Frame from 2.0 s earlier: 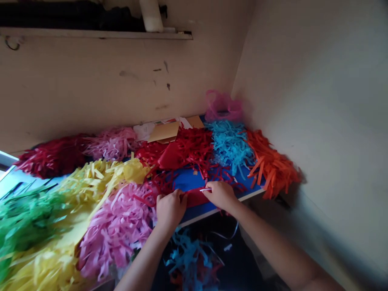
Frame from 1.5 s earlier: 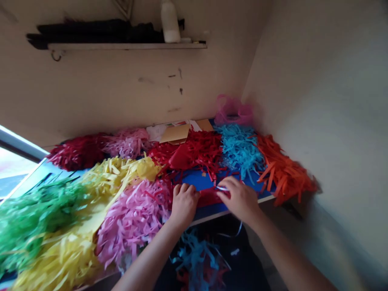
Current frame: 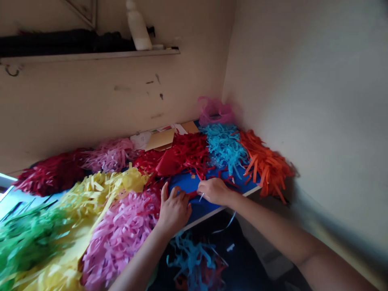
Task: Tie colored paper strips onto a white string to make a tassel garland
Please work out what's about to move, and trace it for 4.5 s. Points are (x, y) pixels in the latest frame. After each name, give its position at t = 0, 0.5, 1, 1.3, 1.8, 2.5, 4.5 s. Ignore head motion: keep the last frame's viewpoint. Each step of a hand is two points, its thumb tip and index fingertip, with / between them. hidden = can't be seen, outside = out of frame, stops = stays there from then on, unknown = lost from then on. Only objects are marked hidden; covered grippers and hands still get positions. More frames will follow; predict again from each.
left hand: (189, 201)/(191, 200) (183, 202)/(185, 205) (185, 199)/(186, 201) (187, 201)/(192, 201) (184, 204)/(187, 205) (186, 204)/(194, 201) unknown
right hand: (201, 193)/(200, 194) (206, 192)/(204, 193) (204, 190)/(204, 189) (199, 194)/(201, 197) (203, 195)/(203, 197) (206, 194)/(204, 195) (211, 176)/(208, 176)

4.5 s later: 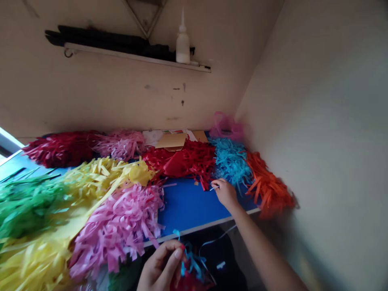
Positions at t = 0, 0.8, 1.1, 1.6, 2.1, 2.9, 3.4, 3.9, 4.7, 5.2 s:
white string: (223, 234) (210, 264) (208, 267) (206, 266) (206, 269) (209, 271) (200, 275) (199, 281) (209, 287) (210, 287)
right hand: (214, 187)/(211, 186) (193, 252)/(192, 251) (193, 254)/(191, 256) (189, 255)/(189, 249) (189, 254)/(188, 259) (187, 264)/(188, 261) (189, 261)/(184, 264) (189, 266)/(184, 269) (190, 269)/(190, 275) (190, 274)/(188, 281)

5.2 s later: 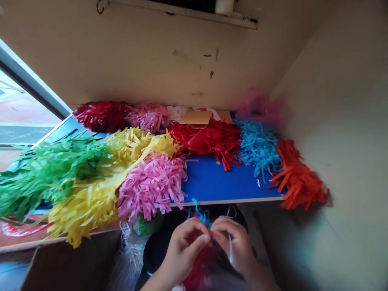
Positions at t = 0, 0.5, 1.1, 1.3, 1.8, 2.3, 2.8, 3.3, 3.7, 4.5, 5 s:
red fringed paper strip: (201, 263) (198, 262) (202, 263) (195, 256) (198, 252) (198, 263) (194, 265) (179, 273) (178, 247) stops
white string: (230, 247) (224, 241) (226, 242) (216, 222) (207, 221) (197, 228) (196, 227) (240, 248) (195, 211) (191, 201) (196, 200)
pile of pink fringed paper: (153, 186) (153, 186) (153, 186) (153, 186) (153, 186) (153, 186) (153, 186) (153, 186) (155, 191) (160, 190) (155, 193)
left hand: (210, 234)/(209, 240) (207, 227)/(206, 232) (210, 234)/(210, 234) (204, 226)/(202, 223) (201, 222)/(200, 221) (204, 229)/(198, 230) (201, 229)/(192, 226) (188, 226)/(194, 224) (158, 188)/(161, 172) (163, 181)/(167, 176) (155, 198)/(163, 197)
right hand: (212, 233)/(211, 237) (211, 229)/(210, 234) (213, 226)/(211, 230) (213, 222)/(208, 222) (211, 222)/(210, 233) (204, 226)/(200, 224) (203, 226)/(199, 228) (232, 211)/(228, 216) (170, 183)/(161, 177) (165, 161)/(159, 162) (165, 167)/(168, 171)

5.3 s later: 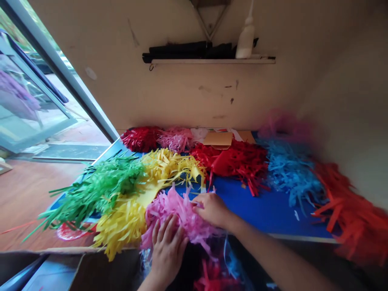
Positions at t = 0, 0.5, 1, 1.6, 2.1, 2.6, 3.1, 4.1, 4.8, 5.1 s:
pink fringed paper strip: hidden hidden hidden (180, 198) (177, 193) (176, 182) (193, 138) (253, 193) (236, 201) (219, 210)
white string: (226, 247) (220, 261) (216, 253) (215, 258) (224, 235) (229, 252) (232, 250) (266, 246) (251, 248) (233, 239)
pile of pink fringed paper: (180, 218) (184, 221) (184, 221) (184, 224) (180, 209) (177, 204) (195, 183) stops
left hand: (180, 236)/(184, 229) (192, 229)/(194, 224) unknown
right hand: (194, 207)/(191, 207) (201, 203)/(201, 205) (199, 193)/(199, 195) (183, 193)/(184, 195) (195, 183)/(192, 181) (174, 206)/(178, 188) (204, 197)/(203, 183) (276, 205)/(262, 197) (257, 217)/(247, 213) (232, 220)/(225, 218)

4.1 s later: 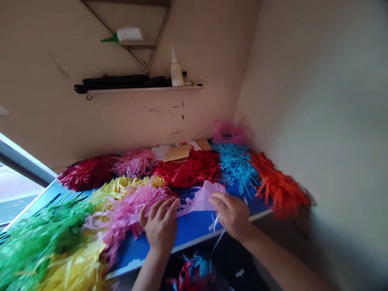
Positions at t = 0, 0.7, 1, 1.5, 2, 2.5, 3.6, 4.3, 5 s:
pink fringed paper strip: (203, 198) (196, 210) (184, 225) (200, 222) (195, 220) (194, 219) (190, 218) (195, 214) (197, 216)
white string: (217, 242) (210, 250) (199, 250) (216, 243) (222, 246) (221, 248) (216, 244) (216, 242) (220, 244)
left hand: (169, 208)/(176, 197) (196, 213)/(198, 205) (160, 280)/(169, 266) (195, 238)/(200, 228) (185, 223)/(186, 226) (183, 216)/(181, 220) (177, 223)/(179, 216) (184, 221)/(186, 223) (185, 217)/(184, 225)
right hand: (221, 202)/(210, 199) (212, 219)/(205, 218) (197, 230)/(190, 231) (212, 224)/(205, 226) (203, 217)/(204, 218) (201, 210)/(206, 213) (206, 221)/(200, 221) (206, 212)/(204, 212) (205, 208)/(207, 208)

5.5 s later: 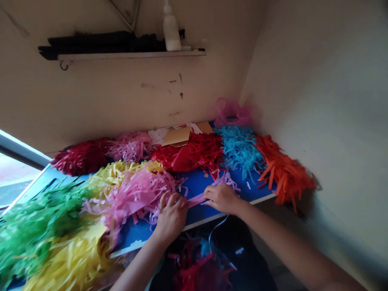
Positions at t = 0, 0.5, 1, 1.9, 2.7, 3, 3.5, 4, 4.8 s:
pink fringed paper strip: (196, 200) (196, 203) (196, 202) (198, 198) (195, 200) (198, 203) (199, 203) (203, 201) (214, 257)
white string: (218, 225) (216, 227) (220, 225) (217, 224) (216, 228) (220, 232) (225, 227) (223, 225) (220, 222)
left hand: (186, 207)/(192, 205) (186, 208)/(192, 208) (185, 205)/(183, 210) (191, 202)/(193, 204) (187, 205)/(190, 206) (189, 208)/(193, 208) (187, 205)/(187, 207) (196, 202)/(199, 202) (204, 243)/(212, 238)
right hand: (205, 200)/(203, 198) (204, 201)/(203, 202) (208, 194)/(210, 195) (206, 197)/(207, 196) (202, 201)/(201, 200) (206, 200)/(207, 202) (211, 195)/(214, 196) (209, 200)/(209, 200) (214, 242)/(216, 241)

